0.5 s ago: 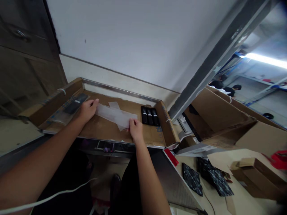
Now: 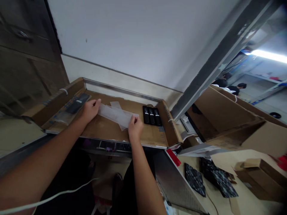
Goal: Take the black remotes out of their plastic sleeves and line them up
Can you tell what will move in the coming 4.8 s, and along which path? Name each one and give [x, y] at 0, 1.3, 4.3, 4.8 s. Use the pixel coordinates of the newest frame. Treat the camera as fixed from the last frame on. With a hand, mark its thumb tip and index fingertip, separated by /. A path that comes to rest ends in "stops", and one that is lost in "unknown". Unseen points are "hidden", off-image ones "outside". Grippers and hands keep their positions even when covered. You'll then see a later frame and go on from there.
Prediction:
black remote with white label: [77, 105] [77, 105] [70, 175] [71, 175]
translucent plastic sleeve: [70, 110] [70, 110] [71, 177] [71, 178]
left hand: [100, 100]/[97, 108] [100, 96]/[100, 98] [74, 159]/[71, 160] [74, 158]/[71, 160]
right hand: [134, 115]/[131, 120] [143, 116]/[141, 117] [117, 149]/[116, 143] [124, 147]/[120, 147]

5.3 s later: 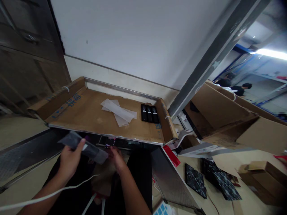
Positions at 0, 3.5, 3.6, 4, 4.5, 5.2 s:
translucent plastic sleeve: hidden [118, 110] [119, 111] [118, 111] [108, 110] [104, 109]
translucent plastic sleeve: [117, 110] hidden hidden hidden [108, 112] hidden
translucent plastic sleeve: [119, 113] [119, 113] [119, 113] [119, 115] [107, 112] [108, 112]
translucent plastic sleeve: [120, 112] [120, 112] [120, 112] [121, 112] [111, 111] [111, 111]
right hand: [111, 147]/[109, 148] [126, 159]/[123, 165] [126, 158]/[123, 165] [126, 158]/[124, 165] [127, 158]/[124, 164] [129, 160]/[123, 165]

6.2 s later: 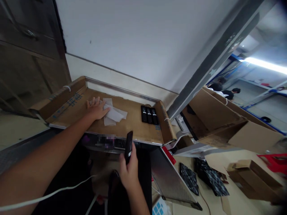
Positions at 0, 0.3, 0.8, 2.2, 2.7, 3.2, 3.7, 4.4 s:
black remote with white label: [129, 149] [135, 108] [136, 110] [139, 113] stops
translucent plastic sleeve: [108, 111] [108, 112] [109, 112] [112, 112] [112, 112] [106, 160] [111, 164] [111, 163]
left hand: [110, 108]/[105, 101] [112, 111]/[110, 104] [111, 110]/[109, 104] [108, 107]/[107, 102] [107, 105]/[107, 102] [92, 158]/[95, 149] [112, 171]/[116, 153] [113, 165]/[115, 159]
right hand: [123, 155]/[132, 141] [132, 114]/[138, 106] [134, 115]/[134, 108] [123, 121]/[122, 116] [124, 119]/[121, 117] [126, 168]/[122, 167] [113, 161]/[110, 161] [116, 163]/[110, 159]

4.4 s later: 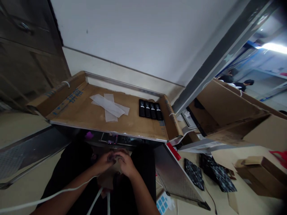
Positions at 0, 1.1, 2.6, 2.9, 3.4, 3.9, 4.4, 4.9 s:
translucent plastic sleeve: [114, 159] [115, 162] [118, 154] [117, 157] [115, 159] stops
left hand: [116, 161]/[118, 155] [116, 165]/[120, 161] [110, 160]/[115, 155] [118, 161]/[121, 155] [116, 160]/[120, 153] [115, 165]/[120, 158] [116, 165]/[119, 161] [121, 165]/[121, 159]
right hand: [119, 159]/[113, 155] [116, 164]/[110, 164] [127, 154]/[123, 151] [121, 156]/[116, 157] [119, 161]/[113, 158] [118, 163]/[111, 164] [118, 161]/[110, 163] [118, 161]/[111, 163]

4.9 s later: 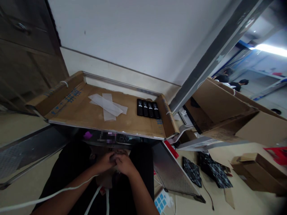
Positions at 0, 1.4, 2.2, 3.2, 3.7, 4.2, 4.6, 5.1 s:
black remote with white label: [140, 107] [139, 105] [139, 147] [114, 183] [100, 174] [103, 162] [104, 161] [108, 159]
translucent plastic sleeve: [114, 159] hidden [112, 155] [88, 164] [84, 159] [96, 150] [99, 151] [105, 150]
right hand: [117, 159]/[110, 161] [135, 107]/[140, 107] [135, 151]/[136, 153] [114, 192]/[115, 189] [94, 177]/[96, 163] unknown

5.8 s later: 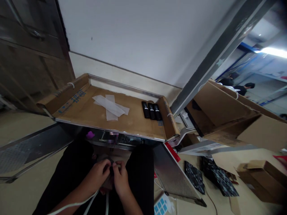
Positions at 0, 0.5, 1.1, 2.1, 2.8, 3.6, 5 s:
black remote with white label: [111, 169] [110, 168] [108, 165] hidden [87, 94] stops
translucent plastic sleeve: [110, 166] [114, 160] [107, 157] hidden [84, 96] stops
translucent plastic sleeve: [109, 106] [109, 106] [109, 106] [109, 106] [109, 106] [109, 106] [117, 106]
translucent plastic sleeve: [111, 108] [111, 108] [111, 108] [111, 108] [111, 108] [111, 108] [119, 107]
translucent plastic sleeve: [113, 107] [113, 107] [113, 107] [113, 107] [113, 107] [113, 107] [121, 107]
left hand: [109, 167]/[111, 169] [112, 158]/[111, 159] [106, 131]/[110, 128] unknown
right hand: [113, 162]/[114, 164] [117, 163]/[117, 156] [102, 160]/[104, 158] [117, 156]/[115, 157] [110, 163]/[110, 163] [131, 133]/[131, 129] [142, 112]/[146, 111]

